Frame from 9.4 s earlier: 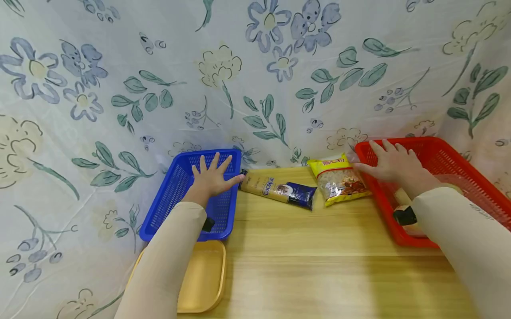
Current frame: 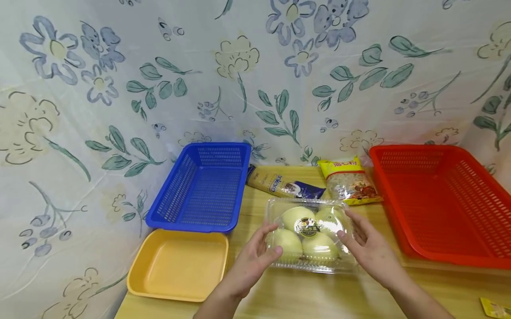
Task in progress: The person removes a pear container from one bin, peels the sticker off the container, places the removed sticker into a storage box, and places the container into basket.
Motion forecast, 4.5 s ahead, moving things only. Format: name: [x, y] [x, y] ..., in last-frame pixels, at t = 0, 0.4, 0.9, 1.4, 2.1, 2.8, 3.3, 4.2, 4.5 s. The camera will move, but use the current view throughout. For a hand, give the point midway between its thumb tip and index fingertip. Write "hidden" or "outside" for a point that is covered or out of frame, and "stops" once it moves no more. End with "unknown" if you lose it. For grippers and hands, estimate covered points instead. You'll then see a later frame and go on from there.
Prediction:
clear plastic container of pears: [308, 235] [304, 238] [304, 237] [305, 238] [305, 238] [305, 244] stops
round black and gold sticker: [307, 227] [302, 230] [301, 230] [302, 230] [302, 230] [302, 237] stops
left hand: [284, 237] [279, 235] [278, 227] [277, 215] [282, 208] [291, 214] [309, 225] [315, 236] [316, 239]
right hand: [345, 220] [340, 223] [342, 223] [338, 209] [333, 202] [325, 215] stops

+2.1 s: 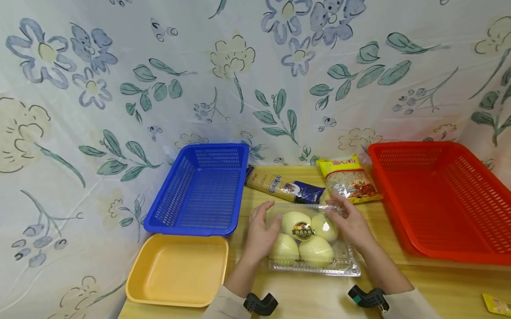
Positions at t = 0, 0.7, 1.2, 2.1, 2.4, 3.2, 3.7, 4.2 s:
left hand: [281, 209] [291, 215] [310, 226] [315, 237] [317, 239] stops
right hand: [333, 201] [325, 215] stops

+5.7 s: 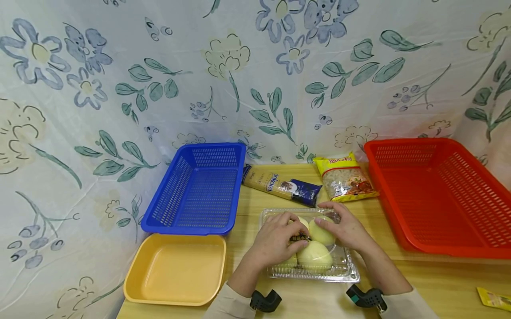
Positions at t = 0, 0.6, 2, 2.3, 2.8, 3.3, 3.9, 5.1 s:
round black and gold sticker: [299, 237] [298, 237] [300, 238] [298, 238] [291, 227] [290, 223] [287, 216] [268, 227]
left hand: [313, 240] [310, 238] [305, 233] [304, 232] [298, 224] [294, 218] [289, 213] [269, 223]

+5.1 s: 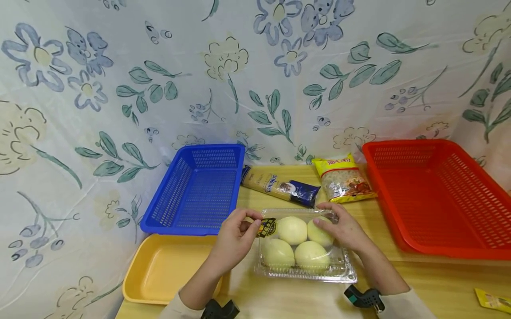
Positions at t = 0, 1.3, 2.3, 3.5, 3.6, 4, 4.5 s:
round black and gold sticker: [266, 227] [211, 265] [195, 259] [192, 258] stops
left hand: [266, 223] [209, 259] [192, 259] [188, 259] [191, 259] [227, 251] [277, 227]

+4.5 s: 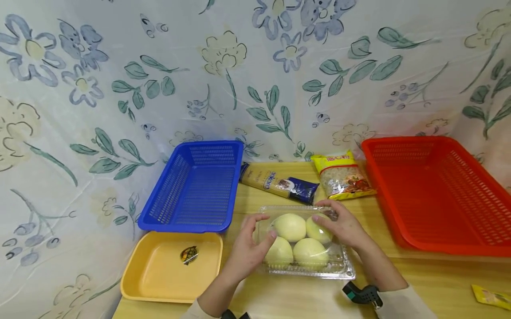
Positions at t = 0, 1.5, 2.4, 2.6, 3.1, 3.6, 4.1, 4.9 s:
clear plastic container of pears: [300, 241] [301, 241] [300, 242] [299, 242] [296, 236] [261, 216] [204, 205] [172, 199]
left hand: [276, 225] [270, 217] [269, 230] [268, 230] [261, 224] [222, 204] [166, 191] [135, 187]
right hand: [318, 211] [338, 213] [342, 230] [341, 230] [341, 223] [303, 203] [243, 195] [204, 188]

